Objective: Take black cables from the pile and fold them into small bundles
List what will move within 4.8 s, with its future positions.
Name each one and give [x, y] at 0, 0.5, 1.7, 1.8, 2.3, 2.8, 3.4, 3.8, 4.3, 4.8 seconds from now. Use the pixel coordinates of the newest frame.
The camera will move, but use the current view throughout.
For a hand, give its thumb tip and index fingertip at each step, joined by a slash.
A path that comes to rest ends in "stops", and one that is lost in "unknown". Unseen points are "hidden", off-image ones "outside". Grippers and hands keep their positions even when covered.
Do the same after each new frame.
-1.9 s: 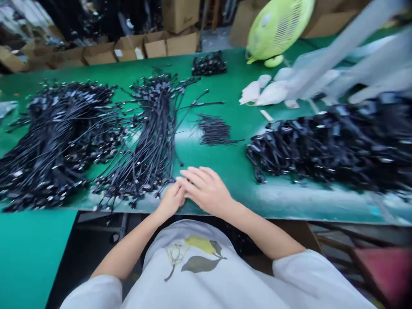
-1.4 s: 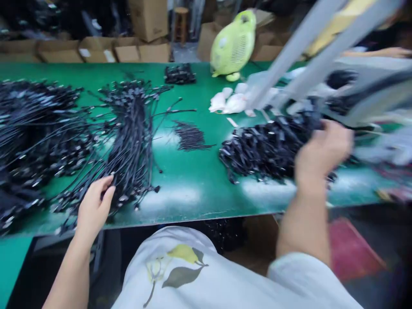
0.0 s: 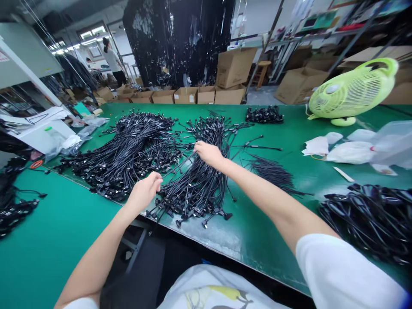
black cable: [178, 165] [199, 144] [219, 222] [223, 218] [224, 208] [221, 206] [235, 225] [242, 237] [235, 219] [248, 245]
left hand: [161, 181]/[162, 183] [145, 183]/[145, 195] [205, 204]/[210, 204] [221, 217]/[223, 223] [210, 194]/[219, 210] [203, 197]/[213, 210] [241, 235]/[239, 238] [242, 227]/[246, 240] [240, 226]/[234, 240] [247, 247]/[240, 254]
right hand: [194, 152]/[193, 154] [246, 116]/[228, 111] [235, 237]/[245, 246] [231, 222]/[240, 232] [228, 196]/[228, 203] [239, 198]/[233, 207] [239, 203]/[233, 203] [240, 190]/[235, 196] [244, 231]/[232, 221] [251, 241]/[250, 238]

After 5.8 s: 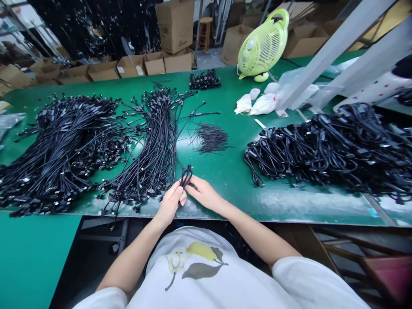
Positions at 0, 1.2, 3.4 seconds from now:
black cable: [185, 179] [176, 201] [183, 181]
left hand: [184, 183]/[188, 180] [180, 195]/[181, 191] unknown
right hand: [186, 185]/[184, 187] [178, 186]/[176, 187] [184, 187]/[189, 190]

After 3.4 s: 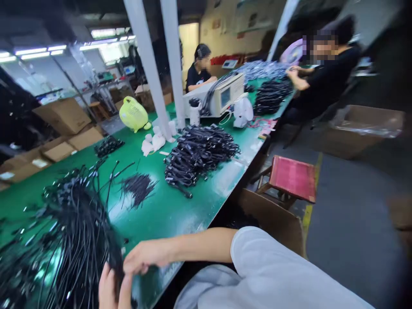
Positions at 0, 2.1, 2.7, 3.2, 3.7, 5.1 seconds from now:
right hand: [124, 270]/[130, 269] [148, 183]/[150, 183] [23, 280]/[38, 271] outside [117, 241]/[115, 242] [133, 228]/[130, 231]

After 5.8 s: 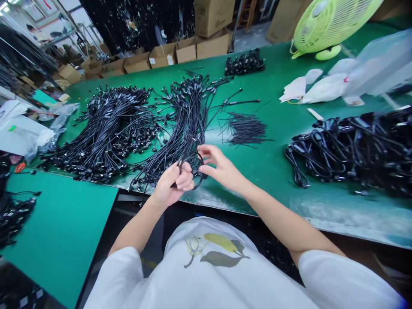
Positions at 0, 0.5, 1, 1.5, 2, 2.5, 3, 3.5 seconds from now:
black cable: [192, 170] [197, 166] [201, 169] [205, 175] [205, 182] [211, 195] [185, 164] [186, 166]
left hand: [182, 167]/[190, 171] [182, 158]/[192, 165] [187, 165]/[199, 178] [195, 179]/[203, 187] [210, 196]/[211, 191] [211, 187]/[218, 199] [185, 160]/[191, 166] [184, 159]/[191, 164]
right hand: [198, 167]/[198, 157] [209, 150]/[208, 160] [208, 153]/[209, 163] [207, 160]/[204, 159] [207, 161]/[199, 167] [208, 157]/[201, 169] [194, 182]/[188, 179] [192, 177]/[189, 177]

